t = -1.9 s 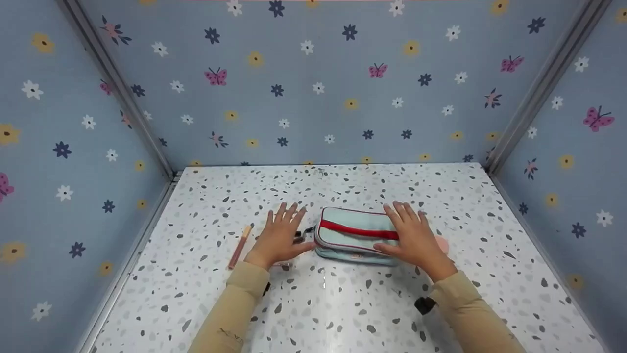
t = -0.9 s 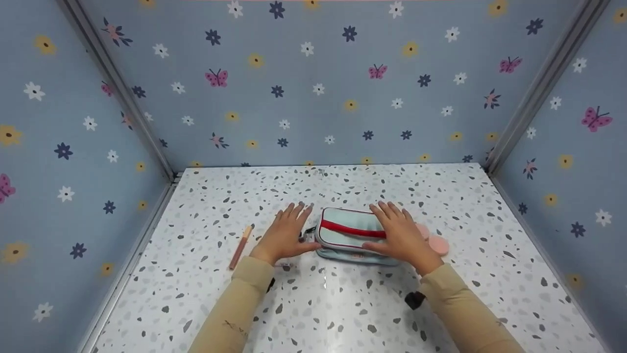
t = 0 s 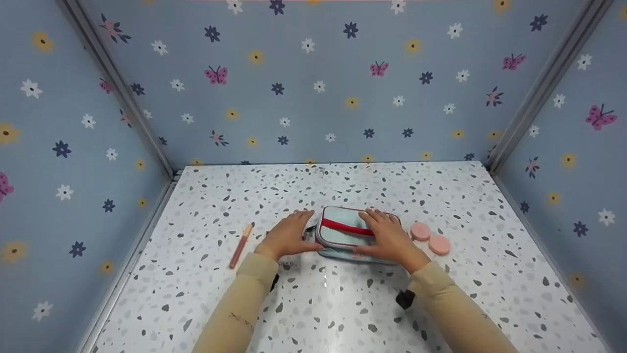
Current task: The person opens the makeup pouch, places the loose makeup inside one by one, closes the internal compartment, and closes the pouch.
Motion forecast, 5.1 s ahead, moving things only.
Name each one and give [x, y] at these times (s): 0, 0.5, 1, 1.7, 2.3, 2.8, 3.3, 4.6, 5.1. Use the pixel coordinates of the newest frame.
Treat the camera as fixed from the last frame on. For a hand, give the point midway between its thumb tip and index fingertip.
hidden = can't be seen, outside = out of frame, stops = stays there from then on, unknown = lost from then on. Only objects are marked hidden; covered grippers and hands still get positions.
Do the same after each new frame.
left hand: [311, 224] [309, 225] [306, 221] [309, 223] [309, 228] [307, 222] [305, 227] [304, 234] [305, 238]

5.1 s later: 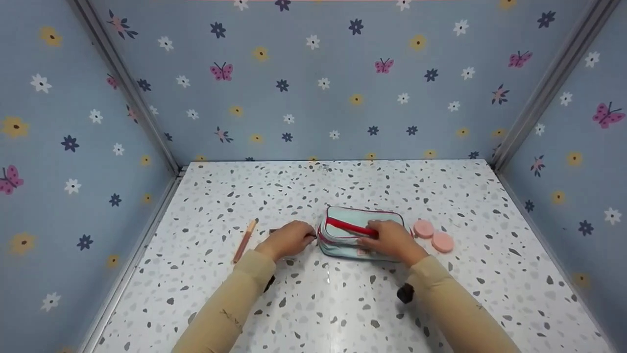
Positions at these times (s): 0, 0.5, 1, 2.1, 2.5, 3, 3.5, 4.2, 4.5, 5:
left hand: [308, 234] [313, 236] [321, 243] [344, 249] [350, 250] [345, 242] [341, 226] [337, 226] [337, 224] [336, 221]
right hand: [355, 229] [355, 226] [355, 229] [355, 225] [355, 226] [354, 231] [358, 230] [351, 246] [345, 250] [340, 246]

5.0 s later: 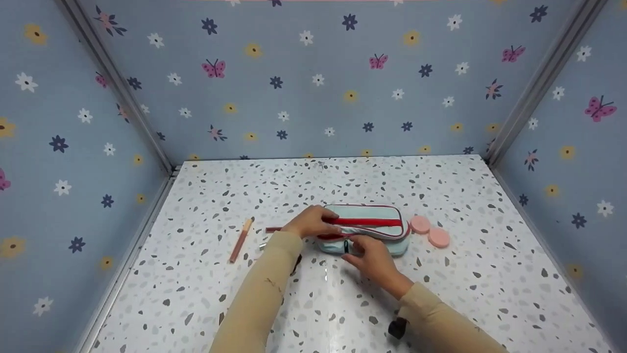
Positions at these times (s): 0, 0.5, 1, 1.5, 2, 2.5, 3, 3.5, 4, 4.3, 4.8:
right hand: [337, 243] [334, 244] [336, 241] [340, 243] [345, 245] [348, 245] [353, 246] [356, 246] stops

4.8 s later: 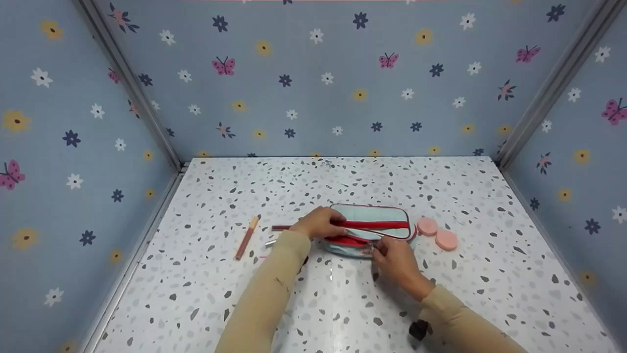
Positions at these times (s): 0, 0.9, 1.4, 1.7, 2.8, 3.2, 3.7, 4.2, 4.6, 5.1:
left hand: [340, 222] [340, 222] [340, 221] [339, 222] [339, 225] [342, 224] [361, 224] [370, 232] stops
right hand: [366, 247] [377, 249] [397, 246] [404, 245] [414, 226] [414, 226] [413, 227] [415, 229] [414, 226] [409, 217]

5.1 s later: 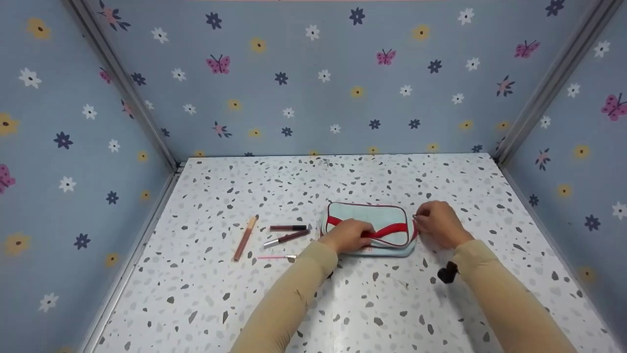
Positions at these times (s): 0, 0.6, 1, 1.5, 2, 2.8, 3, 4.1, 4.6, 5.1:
left hand: [366, 234] [366, 234] [365, 234] [366, 231] [351, 225] [338, 226] [337, 227] [335, 219] [335, 210] [327, 201]
right hand: [408, 215] [395, 202] [391, 203] [397, 198] [389, 207] [381, 229] [381, 230] [383, 222] [384, 210] [386, 205]

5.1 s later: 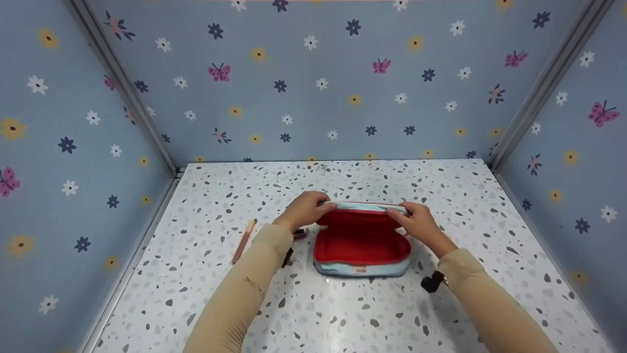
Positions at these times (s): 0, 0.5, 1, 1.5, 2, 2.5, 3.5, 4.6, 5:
brown makeup pen with silver cap: [285, 240] [285, 240] [285, 240] [285, 240] [285, 240] [285, 240] [285, 240] [285, 236] [286, 225]
left hand: [324, 205] [321, 194] [316, 203] [315, 207] [305, 204] [289, 221] [273, 240] [273, 237] [274, 226]

